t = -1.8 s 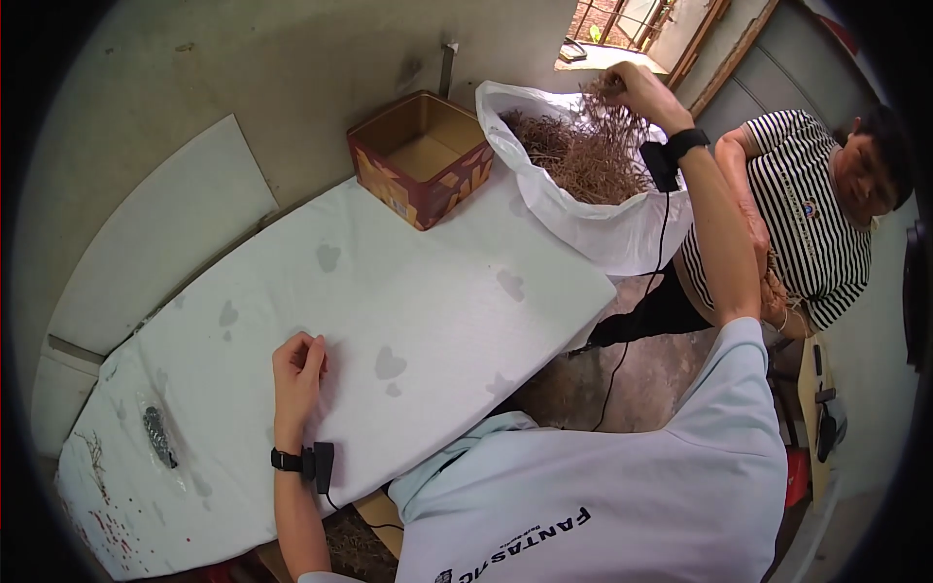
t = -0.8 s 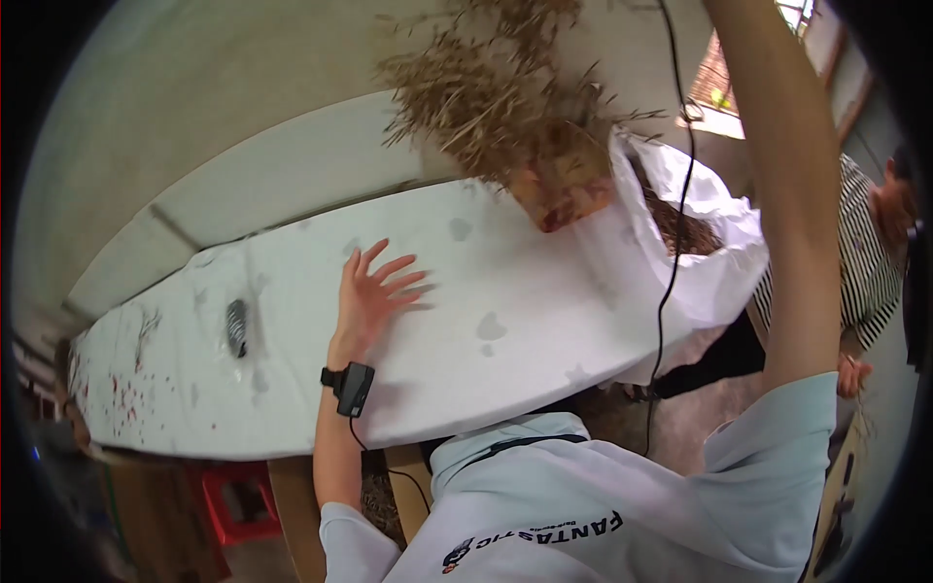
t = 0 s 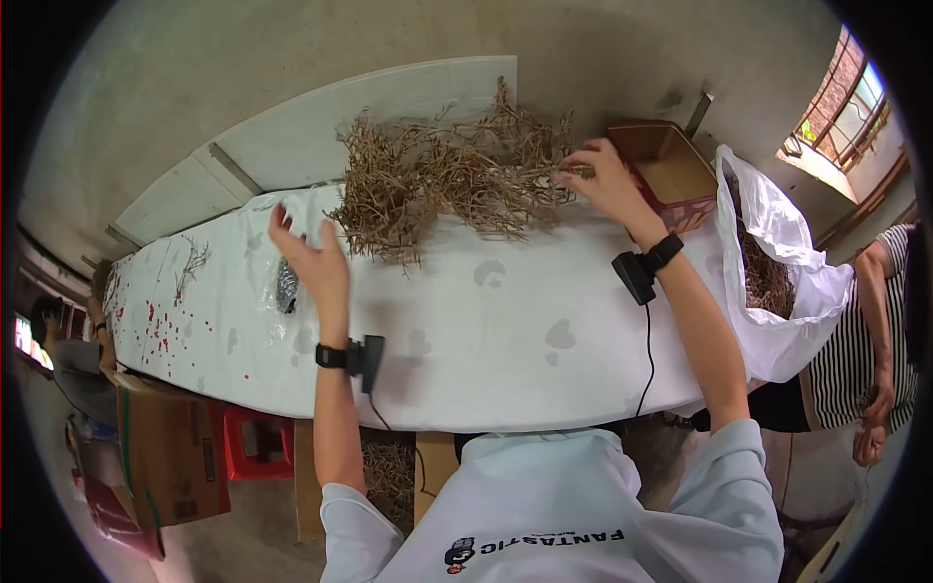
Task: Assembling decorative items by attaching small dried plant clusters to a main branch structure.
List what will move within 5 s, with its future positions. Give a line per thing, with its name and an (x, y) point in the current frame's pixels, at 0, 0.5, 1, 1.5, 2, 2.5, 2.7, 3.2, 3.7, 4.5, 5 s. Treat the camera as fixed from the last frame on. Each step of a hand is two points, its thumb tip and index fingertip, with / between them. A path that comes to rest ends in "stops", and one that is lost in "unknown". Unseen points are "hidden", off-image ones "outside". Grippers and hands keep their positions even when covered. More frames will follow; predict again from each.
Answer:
large tangle of dried twigs: (455, 175) (482, 169) (501, 169) (513, 196) stops
small clump of dried twigs: hidden hidden (374, 185) (348, 189) (352, 212) stops
branching dried sprig: hidden hidden (631, 61) outside (487, 164) (520, 316) (559, 330) (576, 363) (579, 339) (560, 352) (595, 330)
left hand: (322, 221)/(281, 206) (497, 181)/(496, 137) (425, 152)/(424, 117) (384, 141)/(378, 127) (404, 179)/(473, 154) (508, 319)/(509, 289) (561, 359)/(556, 326) (528, 358)/(528, 334) (502, 351)/(506, 356) (459, 315)/(438, 331) (520, 310)/(473, 310)
right hand: (557, 179)/(567, 157) (616, 124)/(615, 116) (682, 19)/(668, 23) unknown

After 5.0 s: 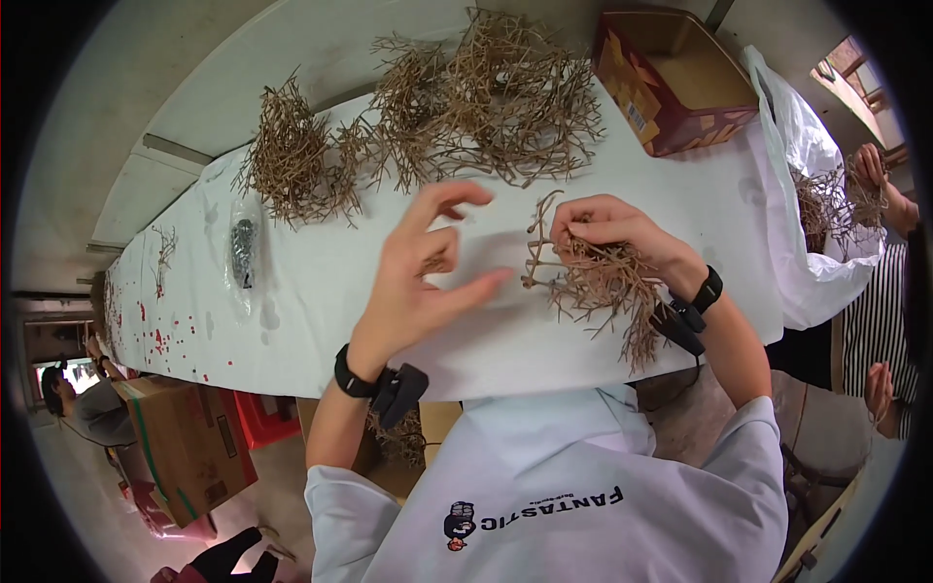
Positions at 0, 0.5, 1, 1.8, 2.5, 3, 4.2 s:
bundle of short twig pieces: (434, 259) (484, 245) (470, 241) (441, 233) (487, 228) (478, 217) (364, 246)
left hand: (495, 259)/(431, 266) (539, 272)/(487, 262) (517, 253)/(469, 254) (496, 229)/(475, 201) (526, 235)/(514, 228) (518, 226)/(505, 209) (406, 231)/(375, 262)
right hand: (570, 228)/(564, 248) (565, 223)/(555, 241) (569, 248)/(559, 224) (572, 237)/(563, 223) (570, 239)/(567, 235) (569, 232)/(570, 231) (599, 215)/(592, 234)

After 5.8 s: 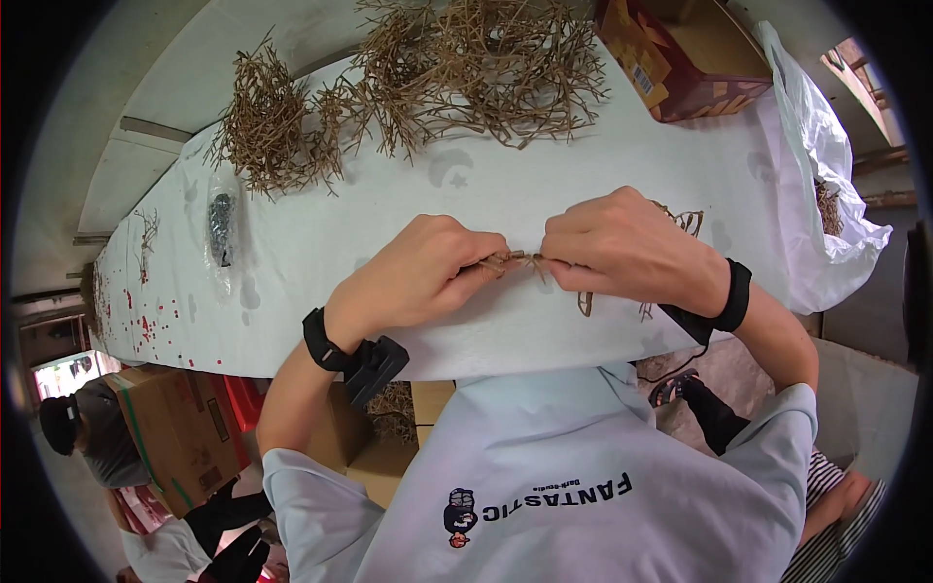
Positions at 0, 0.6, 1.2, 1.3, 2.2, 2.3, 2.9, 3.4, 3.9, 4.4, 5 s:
branching dried sprig: (612, 270) (733, 312) (786, 427) (767, 387) (567, 240) (562, 243) (595, 242) (616, 260) (637, 225) (605, 240) (608, 226)
bundle of short twig pieces: (496, 262) (415, 249) (510, 263) (513, 261) (439, 171) (443, 175) (472, 191) (480, 215) (357, 208) (478, 169) (469, 181)
left hand: (493, 266)/(496, 267) (452, 254)/(452, 265) (542, 293)/(510, 289) (552, 303)/(515, 288) (488, 176)/(482, 169) (486, 175)/(481, 165) (506, 186)/(484, 180) (484, 237)/(479, 211) (370, 212)/(370, 190) (538, 197)/(474, 179) (514, 174)/(476, 179)
right hand: (558, 266)/(573, 255) (720, 308)/(731, 314) (786, 378)/(787, 398) (782, 309)/(777, 346) (509, 127)/(510, 163) (512, 139)/(510, 165) (526, 175)/(531, 187) (547, 234)/(573, 244) (596, 176)/(605, 201) (552, 160)/(548, 172) (576, 144)/(559, 158)

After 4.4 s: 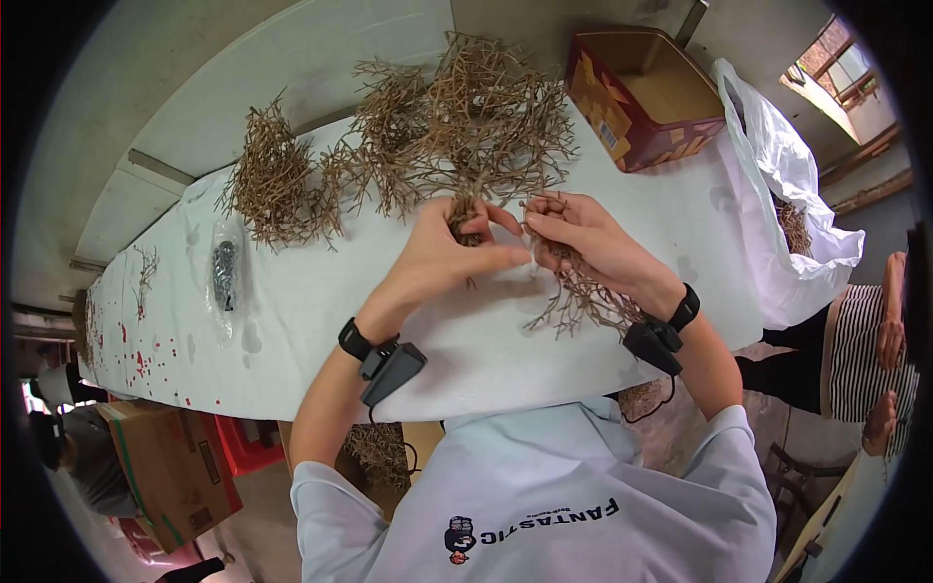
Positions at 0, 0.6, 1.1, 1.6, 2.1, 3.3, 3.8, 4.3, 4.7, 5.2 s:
branching dried sprig: (580, 284) (582, 271) (573, 278) (564, 284) (553, 259) (532, 292) (534, 290) (536, 296) (566, 266) (562, 298)
bundle of short twig pieces: (466, 226) (459, 237) (471, 242) (468, 240) (446, 234) (440, 228) (453, 242) (441, 219) (463, 236) (470, 277)
left hand: (519, 250)/(463, 235) (498, 229)/(465, 235) (521, 241)/(483, 248) (520, 249)/(471, 246) (503, 236)/(455, 244) (494, 225)/(451, 241) (489, 236)/(461, 245) (475, 219)/(452, 214) (476, 238)/(467, 231) (463, 272)/(459, 264)
right hand: (531, 216)/(528, 226) (551, 200)/(538, 213) (541, 214)/(528, 210) (534, 229)/(529, 215) (537, 243)/(560, 153) (527, 224)/(516, 201) (515, 247)/(498, 202) (497, 266)/(479, 207) (538, 249)/(534, 213) (498, 305)/(509, 304)

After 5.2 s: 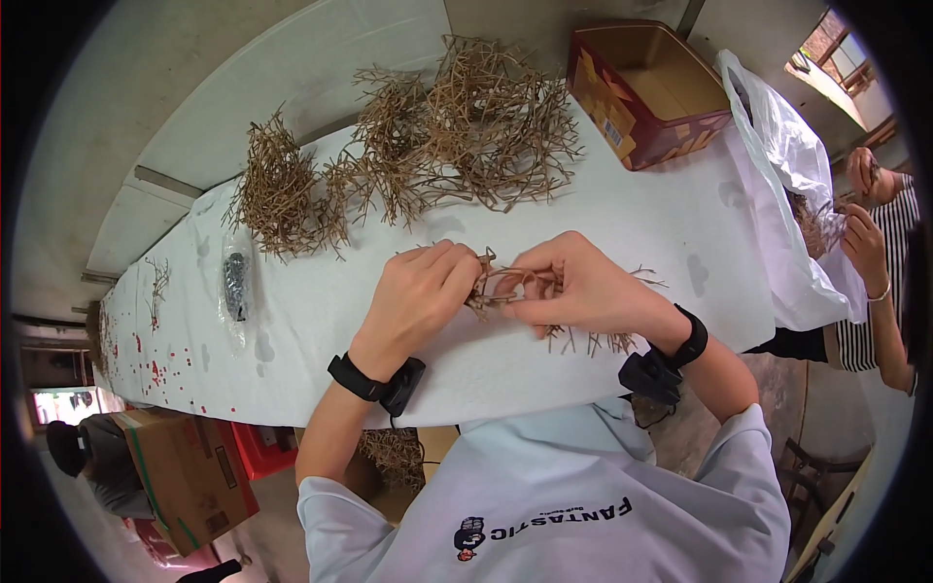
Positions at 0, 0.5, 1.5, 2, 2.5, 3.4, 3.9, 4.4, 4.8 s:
branching dried sprig: (569, 303) (570, 308) (583, 271) (577, 282) (570, 292) (610, 288) (545, 286) (550, 270) (556, 268)
bundle of short twig pieces: (477, 284) (480, 299) (317, 250) (483, 251) (477, 252) (350, 282) (439, 251) (463, 265) (472, 256)
left hand: (469, 279)/(465, 271) (473, 296)/(468, 292) (341, 225)/(329, 214) (533, 265)/(510, 257) (507, 257)/(482, 254) (363, 288)/(363, 270) (494, 259)/(482, 240) (501, 270)/(494, 265) (508, 255)/(499, 249)
right hand: (504, 313)/(516, 310) (510, 295)/(516, 306) (555, 223)/(549, 248) (554, 197)/(524, 205) (528, 262)/(539, 241) (581, 283)/(603, 266) (537, 251)/(540, 238) (564, 243)/(582, 212) (544, 263)/(578, 222)

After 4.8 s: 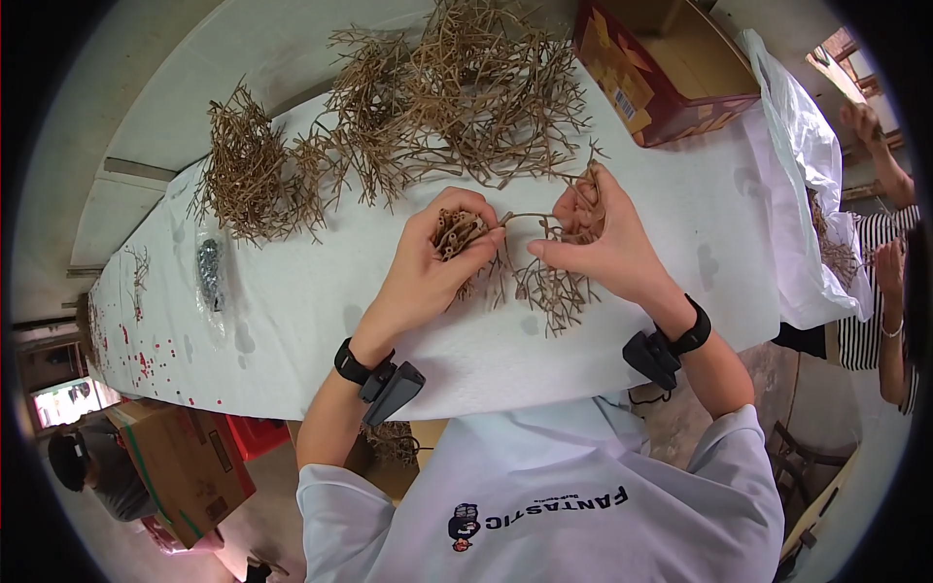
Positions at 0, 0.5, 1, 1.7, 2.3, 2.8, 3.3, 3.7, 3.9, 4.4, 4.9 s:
branching dried sprig: (557, 255) (570, 257) (584, 259) (618, 255) (569, 244) (571, 238) (561, 236) (560, 277) (559, 288) (653, 227) (570, 228)
bundle of short twig pieces: (462, 240) (464, 249) (449, 241) (332, 239) (390, 298) (441, 266) (451, 266) (435, 288) (429, 298) (334, 314) (455, 234)
left hand: (502, 241)/(493, 233) (511, 233)/(510, 236) (457, 248)/(472, 224) (355, 227)/(353, 214) (429, 279)/(415, 288) (495, 247)/(441, 252) (494, 259)/(450, 251) (479, 305)/(451, 292) (469, 318)/(443, 306) (392, 326)/(375, 316) (511, 255)/(489, 236)
right hand: (543, 248)/(582, 203) (547, 237)/(599, 227) (570, 245)/(608, 235) (612, 231)/(649, 219) (560, 222)/(588, 204) (537, 237)/(567, 222) (541, 241)/(578, 237) (545, 278)/(596, 280) (549, 288)/(601, 291) (648, 215)/(670, 237) (548, 209)/(542, 202)

